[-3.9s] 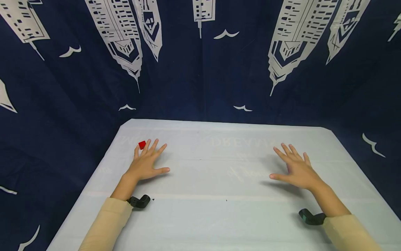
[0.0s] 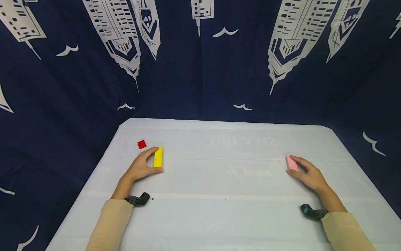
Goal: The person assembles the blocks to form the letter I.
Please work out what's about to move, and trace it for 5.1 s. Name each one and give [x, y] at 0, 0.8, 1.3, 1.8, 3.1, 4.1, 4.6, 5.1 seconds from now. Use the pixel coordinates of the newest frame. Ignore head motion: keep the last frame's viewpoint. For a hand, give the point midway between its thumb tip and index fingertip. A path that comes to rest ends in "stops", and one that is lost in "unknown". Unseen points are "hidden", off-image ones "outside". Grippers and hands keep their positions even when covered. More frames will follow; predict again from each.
yellow rectangular block: [158, 158] [168, 158] [175, 158] hidden [195, 161] [205, 162] [210, 163] [214, 164]
left hand: [166, 158] [176, 159] [182, 159] unknown

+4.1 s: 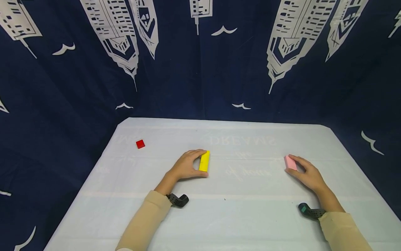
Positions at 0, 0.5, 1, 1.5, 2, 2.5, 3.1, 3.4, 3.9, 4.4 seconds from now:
yellow rectangular block: [204, 162] [209, 162] [213, 163] [214, 165] stops

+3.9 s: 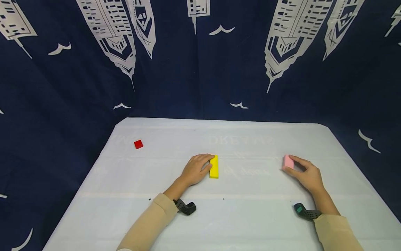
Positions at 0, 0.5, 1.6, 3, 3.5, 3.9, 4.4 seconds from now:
pink rectangular block: [288, 162] [283, 164] [266, 171] [244, 179] [237, 182] [229, 183] [222, 187]
right hand: [292, 161] [287, 163] [269, 172] [247, 179] [239, 182] [231, 185] [223, 188]

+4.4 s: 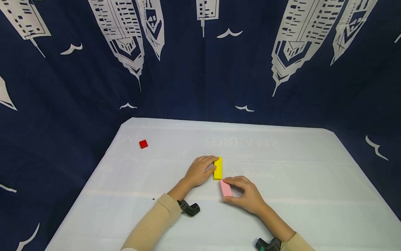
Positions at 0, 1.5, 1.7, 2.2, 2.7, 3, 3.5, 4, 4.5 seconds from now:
pink rectangular block: [226, 189] [218, 190] stops
right hand: [227, 190] [219, 192] [219, 191] [219, 190] [219, 189] [220, 186] [222, 178] stops

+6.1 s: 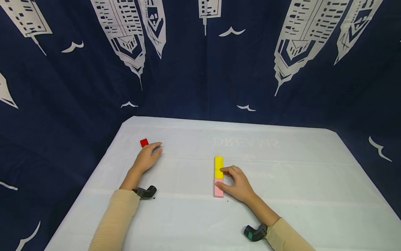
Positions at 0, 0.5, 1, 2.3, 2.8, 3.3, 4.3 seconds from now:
small red cube: [144, 142] [144, 142] [144, 142] [145, 143] [153, 143] [162, 142] [179, 140]
left hand: [166, 146] [154, 142] [147, 141] [147, 143] [155, 143] [164, 142] [181, 140]

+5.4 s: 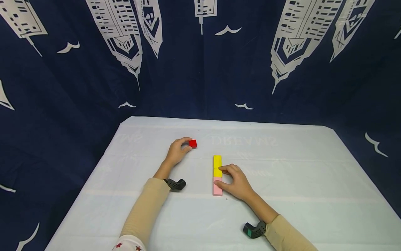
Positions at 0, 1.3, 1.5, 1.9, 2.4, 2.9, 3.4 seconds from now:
small red cube: [193, 144] [212, 147] [214, 148] [216, 149] stops
left hand: [196, 143] [215, 146] [217, 147] [219, 148] [220, 149] [220, 149] [216, 150]

